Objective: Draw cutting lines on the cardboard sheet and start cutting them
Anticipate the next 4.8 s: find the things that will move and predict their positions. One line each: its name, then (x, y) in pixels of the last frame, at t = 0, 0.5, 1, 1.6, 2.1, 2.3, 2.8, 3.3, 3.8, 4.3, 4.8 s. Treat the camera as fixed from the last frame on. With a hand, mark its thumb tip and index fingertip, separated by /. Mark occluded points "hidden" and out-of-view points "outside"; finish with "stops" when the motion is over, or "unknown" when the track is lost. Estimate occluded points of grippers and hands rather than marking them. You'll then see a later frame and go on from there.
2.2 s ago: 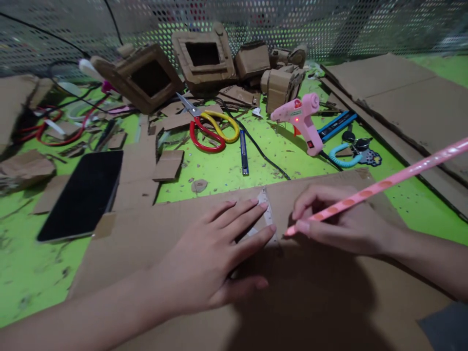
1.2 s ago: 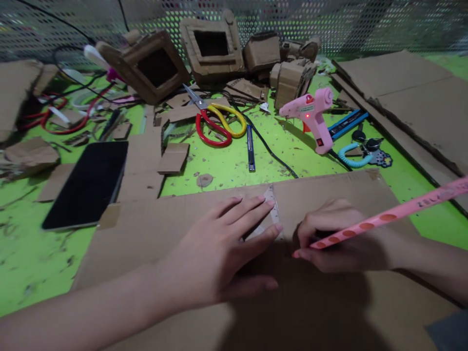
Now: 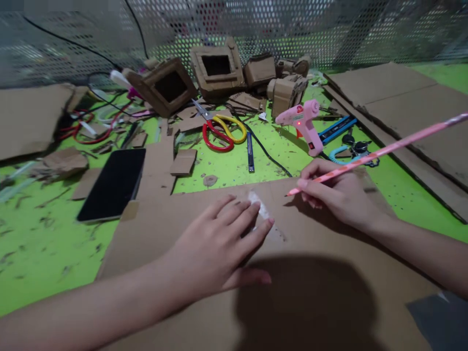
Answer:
pink pencil: (373, 156) (366, 161) (343, 153) (252, 175) (311, 169) (308, 172) (312, 169) (313, 169) (306, 177) (306, 178) (311, 175)
clear triangular ruler: (261, 218) (254, 281) (246, 279) (248, 264) (255, 260) stops
left hand: (270, 284)/(268, 227) outside/(252, 313) outside/(264, 277) outside/(269, 282) (255, 315)/(271, 281) (248, 319)/(267, 281) (242, 328)/(268, 286) (243, 325)/(268, 286) (250, 319)/(268, 283) (251, 318)/(270, 281) (249, 322)/(268, 284)
right hand: (292, 185)/(302, 189) (288, 187)/(296, 188) (279, 179)/(290, 180) (195, 210)/(213, 213) (240, 222)/(272, 214) (250, 219)/(278, 210) (252, 221)/(279, 213) (250, 221)/(278, 214) (249, 224)/(278, 217) (250, 227)/(279, 218) (251, 227)/(279, 218)

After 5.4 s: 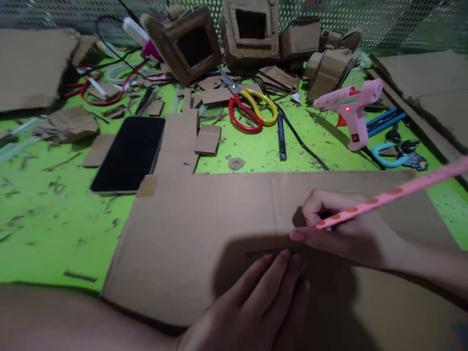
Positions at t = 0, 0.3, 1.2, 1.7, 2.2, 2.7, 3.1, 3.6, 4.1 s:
pink pencil: (386, 198) (347, 210) (337, 193) (389, 206) (419, 213) (433, 201) (380, 162) (290, 181) (290, 188)
clear triangular ruler: (284, 260) hidden hidden (282, 258) (285, 256) (277, 263) (260, 265) (259, 255) (258, 257)
left hand: (288, 321)/(304, 284) (293, 313)/(305, 278) (292, 310)/(305, 276) (289, 318)/(302, 282) (285, 315)/(302, 284) (274, 323)/(291, 291) (254, 333)/(272, 297) (257, 326)/(274, 283) (258, 325)/(277, 284)
right hand: (289, 235)/(319, 230) (251, 242)/(276, 237) (252, 238)/(274, 231) (297, 230)/(324, 232) (326, 225)/(358, 233) (330, 215)/(372, 223) (284, 190)/(327, 199) (210, 219)/(239, 219) (214, 227)/(243, 225)

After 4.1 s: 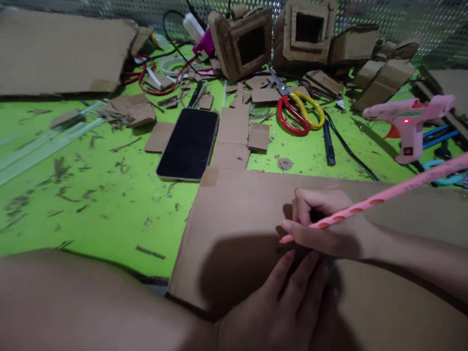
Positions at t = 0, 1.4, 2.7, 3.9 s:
pink pencil: (379, 198) (377, 208) (350, 177) (378, 195)
left hand: (320, 323)/(332, 288) (323, 320)/(334, 287) (311, 328)/(329, 293) (317, 321)/(330, 289)
right hand: (282, 225)/(312, 227) (281, 230)/(311, 231) (288, 217)/(317, 207) (280, 232)/(308, 230)

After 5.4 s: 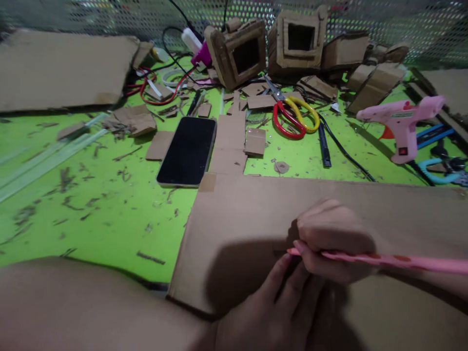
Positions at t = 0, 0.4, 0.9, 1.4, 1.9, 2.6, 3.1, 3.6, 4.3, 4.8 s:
pink pencil: (388, 261) (426, 244) (411, 258) (401, 237) (400, 234) outside hidden outside outside outside
clear triangular ruler: (294, 257) (307, 265) (301, 264) (301, 264) (302, 265) (307, 266) (300, 288) (314, 277) (318, 272) (329, 278)
large notched cardboard sheet: (322, 265) (322, 265) (322, 265) (322, 265) (322, 265) (322, 265) (312, 260) (363, 297) (348, 280) (352, 288)
left hand: (313, 319)/(327, 289) (313, 329)/(328, 295) (315, 326)/(327, 294) (316, 324)/(328, 294) (314, 323)/(326, 293) (310, 332)/(326, 302) (303, 334)/(329, 315) (318, 335)/(333, 303) (333, 304)/(342, 285) (342, 311)/(361, 294)
right hand: (295, 254)/(283, 238) (329, 242)/(365, 252) (313, 248)/(346, 258) (299, 243)/(325, 247) (297, 244)/(321, 246) (367, 228)/(392, 229) outside outside (391, 305)/(431, 309) (389, 302)/(419, 302)

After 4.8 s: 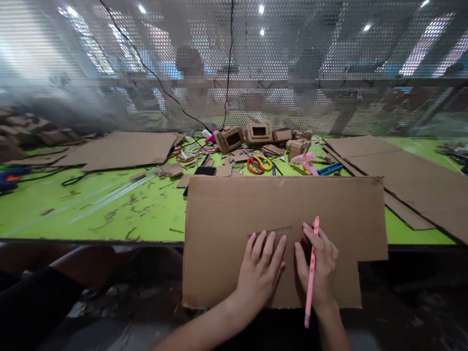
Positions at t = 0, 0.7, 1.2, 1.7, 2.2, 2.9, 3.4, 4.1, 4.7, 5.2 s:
pink pencil: (312, 269) (311, 269) (311, 267) (311, 267) (311, 268) (326, 207) (296, 205) (307, 205) (327, 200) (301, 211)
clear triangular ruler: (271, 237) (267, 233) (265, 233) (265, 232) (265, 232) (264, 232) (261, 233) (264, 231) (266, 231) (261, 231)
left hand: (281, 259)/(284, 238) (286, 267)/(278, 238) (279, 265)/(276, 238) stops
right hand: (300, 243)/(303, 231) (297, 244)/(302, 233) (296, 244)/(301, 235) (295, 244)/(301, 235) (297, 244)/(303, 235) (269, 217)/(281, 216) (251, 215)/(262, 216) (261, 214)/(274, 217) (281, 212)/(295, 216) (257, 217)/(271, 220)

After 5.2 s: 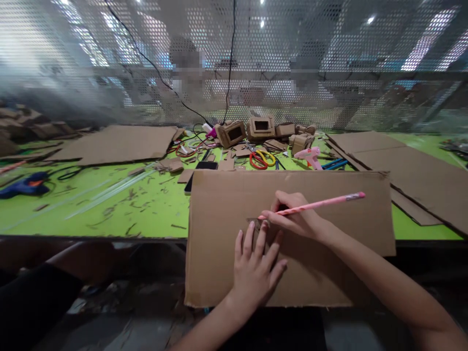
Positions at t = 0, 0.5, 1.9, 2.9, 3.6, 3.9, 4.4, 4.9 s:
pink pencil: (311, 206) (295, 186) (342, 256) (318, 261) (303, 266) (306, 267) (312, 265) (307, 266)
clear triangular ruler: (266, 227) (260, 247) (287, 253) (284, 259) stops
large notched cardboard sheet: (288, 236) (287, 240) (288, 218) (289, 210) (290, 215) (289, 216) (287, 215) (287, 220)
left hand: (284, 259)/(281, 232) (284, 283)/(282, 251) (308, 284)/(300, 257) (304, 282)/(300, 257) (306, 286)/(302, 260) stops
right hand: (264, 212)/(279, 215) (303, 178)/(290, 169) (294, 219)/(300, 225) (285, 218)/(288, 227) (274, 230)/(279, 242) (275, 229)/(280, 240) (278, 224)/(283, 235) (276, 228)/(282, 240)

